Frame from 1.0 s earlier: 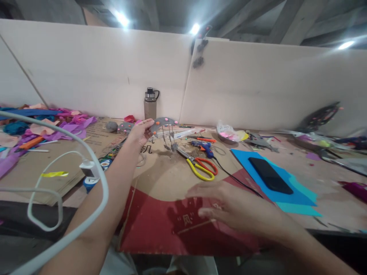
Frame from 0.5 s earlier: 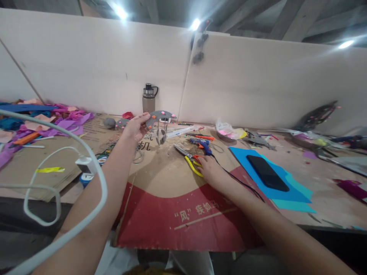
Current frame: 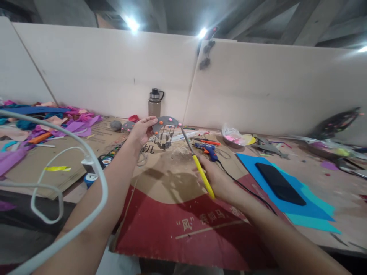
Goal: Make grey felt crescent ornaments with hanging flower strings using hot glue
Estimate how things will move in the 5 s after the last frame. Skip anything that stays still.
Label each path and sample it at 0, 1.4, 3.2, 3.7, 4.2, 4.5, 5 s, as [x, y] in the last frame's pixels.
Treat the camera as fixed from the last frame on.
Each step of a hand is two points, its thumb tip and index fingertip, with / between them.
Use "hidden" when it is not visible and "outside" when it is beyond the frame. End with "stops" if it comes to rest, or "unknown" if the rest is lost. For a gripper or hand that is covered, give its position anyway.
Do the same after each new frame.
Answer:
grey felt crescent ornament with hanging flower strings: [166, 122] [168, 127] [171, 128] [174, 129] [173, 129] [169, 127] [165, 119]
scissors with yellow and red handles: [197, 161] [188, 160] [187, 160] [188, 158] [190, 156] [191, 155] [200, 151]
left hand: [157, 120]/[156, 118] [161, 123]/[158, 121] [163, 124]/[161, 122] [167, 125]/[165, 123] [167, 126]/[165, 124] [161, 125]/[159, 122] [153, 117]/[151, 115]
right hand: [197, 175]/[190, 153] [184, 164]/[181, 159] [186, 163]/[180, 158] unknown

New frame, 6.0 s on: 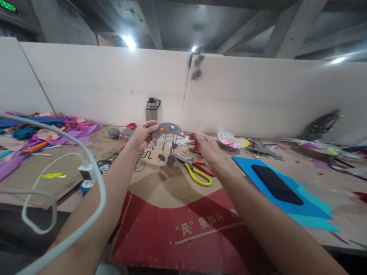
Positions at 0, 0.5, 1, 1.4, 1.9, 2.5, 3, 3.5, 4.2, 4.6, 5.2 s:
grey felt crescent ornament with hanging flower strings: [168, 129] [169, 132] [166, 123] [166, 129] [167, 126] [161, 124] [156, 121] [160, 122] [163, 125] [163, 126] [157, 121]
scissors with yellow and red handles: [194, 168] [194, 168] [194, 168] [194, 168] [194, 168] [189, 167] [186, 162] [175, 154] [174, 152] [175, 154] [184, 168]
left hand: [159, 127]/[156, 123] [160, 124]/[161, 126] [149, 117]/[166, 127] [156, 124]/[160, 129] [157, 127]/[157, 130] [151, 126]/[149, 128] [148, 123]/[147, 126] [151, 123]/[152, 125] [156, 125]/[156, 127] [156, 126]/[156, 128] [148, 123]/[148, 124]
right hand: [195, 133]/[187, 136] [180, 132]/[180, 138] [179, 125]/[178, 131] [178, 128]/[178, 134] [190, 127]/[186, 130] [193, 170]/[193, 165] [192, 167]/[182, 154] [179, 158]/[173, 148] [180, 157]/[173, 149] [179, 158]/[173, 150] [189, 170]/[183, 168]

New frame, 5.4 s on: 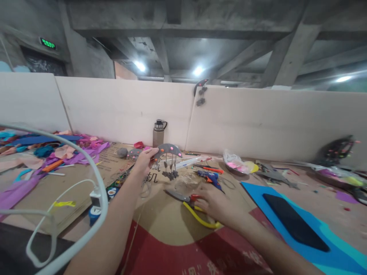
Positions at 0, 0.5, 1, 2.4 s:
grey felt crescent ornament with hanging flower strings: [168, 149] [176, 158] [175, 159] [181, 123]
left hand: [160, 149]/[160, 150] [167, 155]/[168, 156] [169, 156]/[169, 157] [206, 190]/[204, 195]
right hand: [197, 199]/[190, 194] [191, 157]/[185, 160] [186, 159]/[184, 163] [192, 126]/[190, 129]

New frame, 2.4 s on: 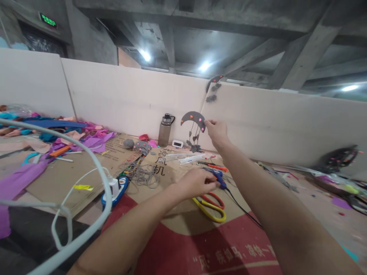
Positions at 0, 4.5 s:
grey felt crescent ornament with hanging flower strings: [194, 118] [171, 114]
right hand: [205, 122]/[202, 125] [174, 115]/[175, 117]

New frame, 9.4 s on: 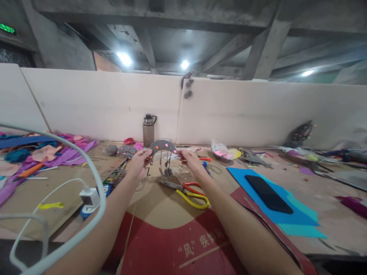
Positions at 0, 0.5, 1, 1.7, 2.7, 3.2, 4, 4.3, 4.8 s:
grey felt crescent ornament with hanging flower strings: [163, 146] [164, 149] [166, 150] [161, 145] [162, 142] [161, 142] [167, 148] stops
left hand: [153, 150]/[151, 150] [154, 152]/[154, 152] [156, 152]/[157, 153] [150, 149]/[150, 150] [150, 148]/[149, 150] [149, 148]/[147, 150] [156, 153]/[155, 153] stops
right hand: [182, 150]/[177, 153] [176, 153]/[178, 158] [177, 153]/[179, 157] [173, 159]/[170, 155] [169, 162]/[165, 165] [167, 172]/[162, 169] [176, 173]/[168, 168] [174, 173]/[167, 168] [179, 155]/[176, 159]

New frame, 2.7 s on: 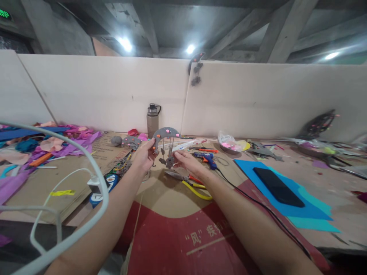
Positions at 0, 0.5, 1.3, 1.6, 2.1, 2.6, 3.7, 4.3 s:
grey felt crescent ornament with hanging flower strings: [167, 133] [166, 132] [172, 139] [174, 142] [172, 141] [172, 143] [175, 147] [172, 143]
left hand: [155, 139]/[153, 140] [153, 139]/[152, 140] [161, 144]/[160, 144] [163, 145]/[162, 147] [161, 146]/[161, 146] [163, 145]/[162, 147] [169, 149]/[170, 151] [164, 145]/[164, 148]
right hand: [174, 153]/[170, 156] [172, 163]/[167, 160] [181, 164]/[173, 159] [179, 164]/[171, 159] [184, 146]/[181, 150] [189, 141]/[184, 146] [181, 147]/[181, 150] [184, 143]/[181, 148]

